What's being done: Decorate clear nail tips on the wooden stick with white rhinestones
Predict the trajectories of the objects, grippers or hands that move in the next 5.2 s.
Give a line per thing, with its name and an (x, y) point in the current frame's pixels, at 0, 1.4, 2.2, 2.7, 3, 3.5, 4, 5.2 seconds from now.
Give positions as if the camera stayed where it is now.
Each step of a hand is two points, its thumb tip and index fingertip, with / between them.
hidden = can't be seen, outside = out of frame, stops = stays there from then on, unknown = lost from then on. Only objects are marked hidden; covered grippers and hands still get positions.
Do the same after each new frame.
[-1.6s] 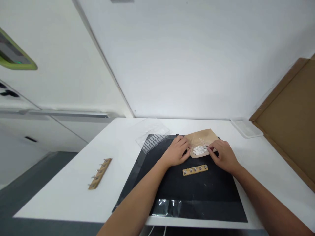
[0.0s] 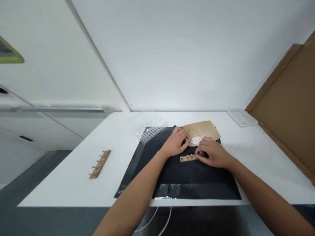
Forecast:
left hand: (188, 140)/(189, 141) (188, 141)/(189, 142) (188, 141)/(188, 142) (171, 128)/(167, 123) (162, 130)/(152, 123) (161, 133)/(154, 129) (159, 133)/(160, 130) (163, 132)/(161, 131)
right hand: (197, 155)/(197, 156) (197, 156)/(197, 156) (198, 156)/(198, 156) (197, 156)/(198, 155) (198, 156)/(198, 156) (199, 156)/(198, 157) (198, 156)/(197, 156) (222, 138)/(228, 132)

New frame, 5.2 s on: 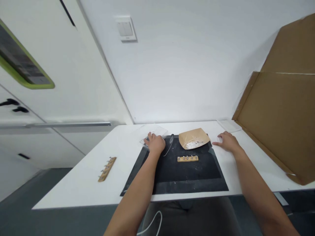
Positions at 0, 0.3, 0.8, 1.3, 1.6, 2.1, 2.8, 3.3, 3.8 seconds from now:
strip of clear nail tips: hidden hidden (211, 139) (206, 138) (202, 136) (195, 139) (194, 140) stops
left hand: (162, 140)/(160, 139) (164, 138)/(164, 135) (169, 136)/(171, 134) (179, 138)/(181, 134) (186, 142)/(187, 136) (191, 144)/(192, 139) (193, 143)/(192, 141) (191, 140)/(191, 140) (191, 139)/(191, 140)
right hand: (213, 143)/(218, 138) (213, 144)/(217, 138) (212, 138)/(215, 137) (207, 134)/(210, 133) (205, 134)/(207, 133) (198, 140)/(200, 138) (196, 142)/(200, 141) (198, 139)/(199, 138) (195, 139)/(198, 142)

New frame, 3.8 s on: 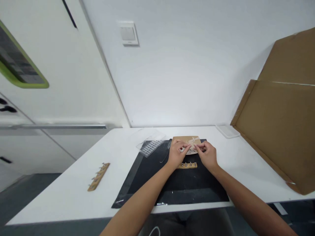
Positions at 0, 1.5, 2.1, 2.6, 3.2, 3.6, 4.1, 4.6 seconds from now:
left hand: (191, 145)/(191, 146) (191, 149)/(190, 149) (188, 145)/(187, 146) (190, 147)/(188, 148) (193, 151)/(192, 152) (193, 151)/(191, 153) (191, 149)/(189, 150) (190, 148)/(188, 150)
right hand: (195, 145)/(197, 148) (196, 148)/(198, 149) (208, 157)/(208, 157) (208, 149)/(207, 149) (198, 147)/(194, 148) (198, 148)/(198, 149) (198, 147)/(200, 150) (204, 155)/(202, 152)

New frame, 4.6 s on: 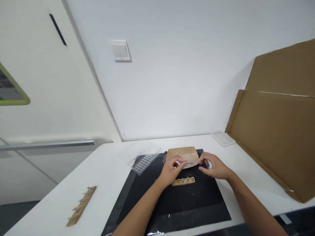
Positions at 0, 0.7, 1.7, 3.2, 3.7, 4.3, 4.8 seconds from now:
strip of clear nail tips: (189, 159) (190, 160) (187, 159) (187, 164) (166, 157) (178, 159) (182, 162)
left hand: (187, 162)/(185, 163) (189, 163)/(188, 165) (182, 159)/(184, 160) (183, 166)/(187, 164) (169, 155)/(171, 154) (177, 158)/(178, 159) (180, 163)/(183, 163)
right hand: (201, 168)/(200, 165) (197, 158)/(197, 158) (195, 161)/(197, 166) (191, 169)/(189, 167) unknown

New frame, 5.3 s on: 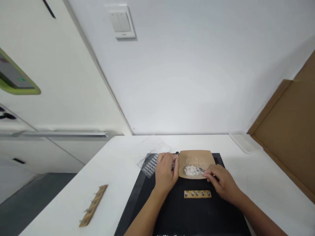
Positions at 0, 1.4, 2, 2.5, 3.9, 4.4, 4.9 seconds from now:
grey nail file: (177, 154) (177, 154) (184, 152) (215, 166) (211, 171) (210, 167) (213, 165)
strip of clear nail tips: (174, 162) (174, 197) stops
single clear nail tip: (203, 174) (208, 166) (208, 169) (206, 172) (205, 178) (207, 170) (210, 164)
left hand: (177, 159)/(179, 161) (172, 176)/(168, 176) (176, 160)/(173, 158) (204, 175)/(203, 168) (205, 176)/(204, 183) (201, 169)/(202, 165) (203, 171)/(207, 171)
right hand: (207, 173)/(206, 178) (211, 167)/(209, 170) (209, 169)/(209, 170) (207, 170)/(209, 174) (205, 178)/(207, 179) (209, 171)/(209, 174) (213, 165)/(211, 167)

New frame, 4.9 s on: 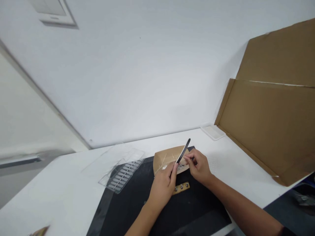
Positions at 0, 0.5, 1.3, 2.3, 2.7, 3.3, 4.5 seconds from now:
single clear nail tip: (184, 157) (179, 156) (177, 162) (177, 157) (176, 162) (179, 157) (180, 155)
left hand: (177, 165)/(182, 165) (174, 168)/(175, 166) (174, 169)/(173, 169) (173, 168)/(173, 168) (172, 167)/(173, 169) (170, 164)/(170, 163) (173, 167)/(174, 170)
right hand: (186, 157)/(185, 160) (181, 157)/(181, 160) (180, 158)/(180, 163) (179, 157)/(180, 163) (178, 159)/(180, 164) (181, 156)/(183, 160) (180, 154)/(182, 160)

